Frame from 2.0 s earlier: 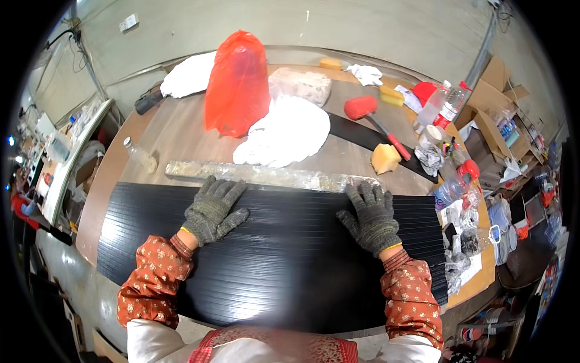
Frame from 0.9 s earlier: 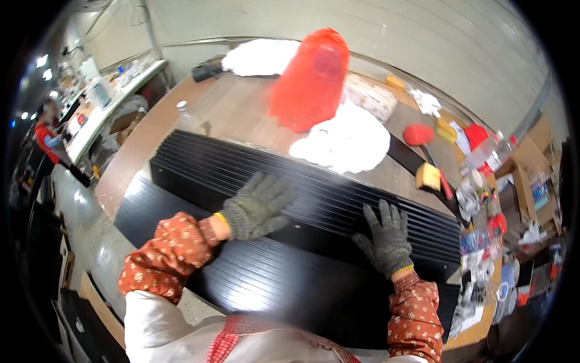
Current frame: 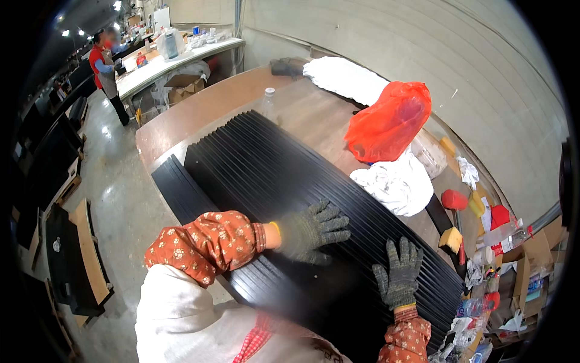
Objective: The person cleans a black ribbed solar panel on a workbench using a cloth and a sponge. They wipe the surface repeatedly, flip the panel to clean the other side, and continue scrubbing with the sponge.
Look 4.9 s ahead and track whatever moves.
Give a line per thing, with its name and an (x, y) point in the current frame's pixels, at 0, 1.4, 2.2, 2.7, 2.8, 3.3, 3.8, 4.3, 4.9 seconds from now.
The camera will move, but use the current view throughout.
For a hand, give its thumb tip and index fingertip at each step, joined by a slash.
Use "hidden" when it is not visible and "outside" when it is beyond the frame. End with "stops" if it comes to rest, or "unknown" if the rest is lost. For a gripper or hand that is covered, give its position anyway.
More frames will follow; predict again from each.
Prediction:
stack of black ribbed panels: (304, 231) (343, 270) (293, 236) (321, 242) (331, 239) (320, 248) (329, 266) (349, 274) (364, 282)
small clear bottle with white cap: (269, 103) (269, 103) (269, 103) (269, 103) (269, 103) (299, 105) (308, 93) (329, 114) (329, 119)
left hand: (326, 259)/(345, 232) (232, 240)/(235, 212) (182, 194)/(173, 185) (192, 180)/(181, 168) (202, 159)/(191, 143) (302, 113)/(292, 99) (314, 104)/(311, 95) (329, 116)/(330, 113) (352, 280)/(378, 272)
right hand: (376, 268)/(392, 244) (396, 355)/(417, 344) (414, 361)/(429, 361) outside outside outside outside outside (411, 353)/(431, 353)

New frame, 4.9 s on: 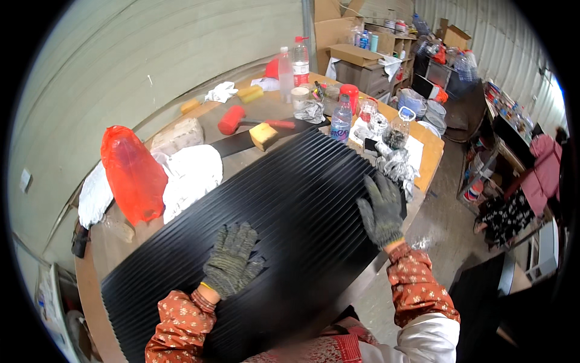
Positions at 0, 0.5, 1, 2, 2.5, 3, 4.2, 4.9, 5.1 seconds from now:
stack of black ribbed panels: (267, 245) (259, 256) (257, 253) (256, 255) (244, 264) stops
stained grey-white cloth: (397, 168) (397, 168) (395, 165) (405, 155) (381, 153) (385, 164) stops
left hand: (257, 262)/(253, 234) (255, 266)/(250, 239) (315, 288)/(291, 271) (327, 272)/(304, 266) (395, 215)/(376, 204) (402, 203)/(396, 188) (373, 198)/(364, 183) outside outside
right hand: (362, 202)/(369, 178) (340, 170)/(343, 154) (404, 179)/(397, 171) (412, 150)/(409, 142) (383, 154)/(379, 143) (388, 159)/(382, 151) (354, 129)/(347, 113) outside outside

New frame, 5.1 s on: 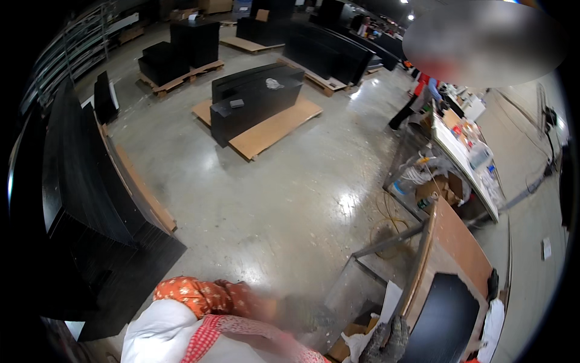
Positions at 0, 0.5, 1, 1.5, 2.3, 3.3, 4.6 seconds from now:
grey sanding sponge: (237, 103) (237, 103) (237, 103) (245, 100) (335, 277) hidden hidden
left hand: (318, 331)/(329, 325) (259, 180)/(258, 167) (222, 129)/(217, 123) (244, 112)/(245, 105) (308, 269)/(323, 286) outside unknown
right hand: (382, 327)/(396, 320) (350, 173)/(357, 164) (277, 136)/(281, 132) (263, 135)/(269, 134) (322, 279)/(332, 310) unknown

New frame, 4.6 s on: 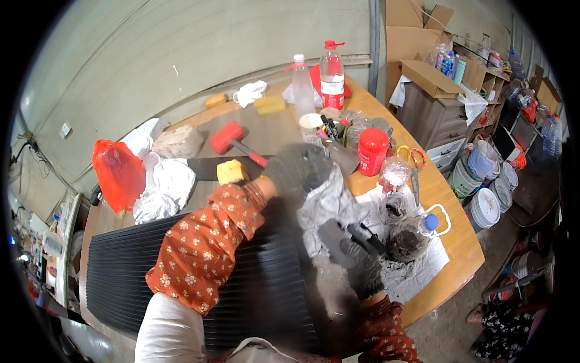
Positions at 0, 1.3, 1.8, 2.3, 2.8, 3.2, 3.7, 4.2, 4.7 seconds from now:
stained grey-white cloth: (326, 207) (366, 182) stops
grey sanding sponge: (334, 240) (320, 185) (340, 228) (280, 224) (284, 180) (285, 178) (283, 219) (313, 290) (303, 328)
water bottle with blue label: (313, 145) (187, 179) stops
left hand: (307, 179)/(321, 161) (200, 209)/(194, 209) (204, 208)/(199, 211) (202, 213)/(198, 211) (200, 217)/(202, 209) (199, 205)/(195, 209) (191, 211)/(195, 209) (189, 205)/(193, 203) (191, 200)/(190, 201)
right hand: (344, 246)/(345, 227) (323, 211)/(330, 186) (346, 239)/(347, 223) (284, 244)/(285, 215) (284, 198)/(278, 182) (278, 196)/(274, 179) (284, 243)/(278, 222) (310, 315)/(308, 289) (311, 341)/(312, 319)

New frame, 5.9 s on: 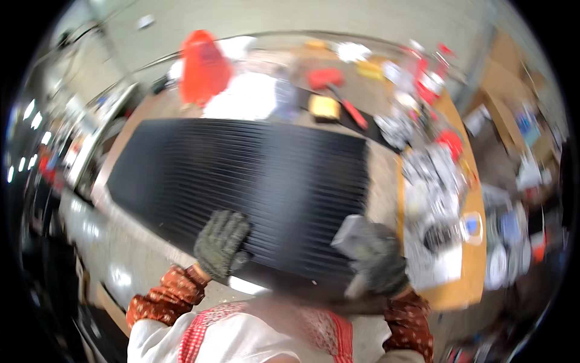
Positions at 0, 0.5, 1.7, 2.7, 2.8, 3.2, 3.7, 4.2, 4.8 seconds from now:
stained grey-white cloth: (430, 177) (430, 177) (430, 177) (430, 177) (430, 177) (430, 177) (430, 177) (435, 164) (240, 175)
grey sanding sponge: (355, 238) (299, 177) (132, 113) (272, 188) (240, 213) (392, 236) (385, 244) stops
left hand: (251, 255)/(251, 225) (212, 238)/(206, 206) (146, 206)/(146, 192) (137, 202)/(132, 184) (144, 206)/(138, 187) (176, 222)/(175, 200) (177, 224)/(174, 203) (176, 228)/(173, 206) (215, 175)/(220, 154)
right hand: (368, 247)/(381, 230) (321, 200)/(310, 173) (140, 123)/(140, 122) (283, 204)/(284, 194) (257, 230)/(251, 213) (383, 248)/(395, 235) (388, 193)/(400, 179) (445, 153)/(448, 147) (237, 176)/(237, 149)

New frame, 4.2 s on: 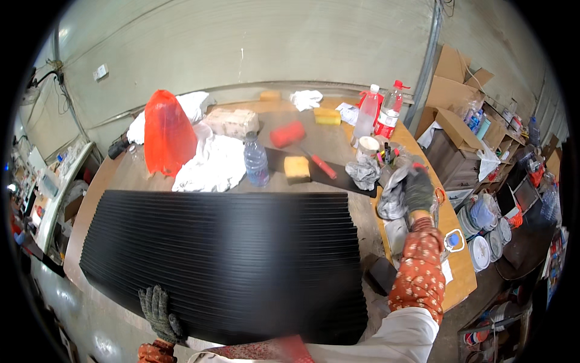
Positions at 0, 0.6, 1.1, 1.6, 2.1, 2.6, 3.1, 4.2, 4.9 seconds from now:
stained grey-white cloth: (397, 191) (230, 266) (343, 250) (305, 219) (307, 229) (309, 207) (386, 213) (321, 204) (380, 255)
water bottle with blue label: (256, 161) (256, 161) (256, 161) (253, 154) (259, 178) (290, 176) (247, 161) stops
left hand: (172, 318)/(160, 296) (200, 262)/(198, 239) (215, 189)/(216, 177) (267, 159)/(257, 144) (273, 194)/(289, 182) (281, 179)/(293, 159) (250, 165)/(248, 158) (237, 203)/(237, 199) (242, 199)/(234, 196)
right hand: (404, 178)/(406, 172) (232, 265)/(223, 238) (302, 264)/(321, 242) (332, 233)/(322, 213) (315, 231)/(317, 211) (306, 200)/(312, 183) (402, 204)/(407, 191) (319, 202)/(329, 188) (369, 255)/(381, 243)

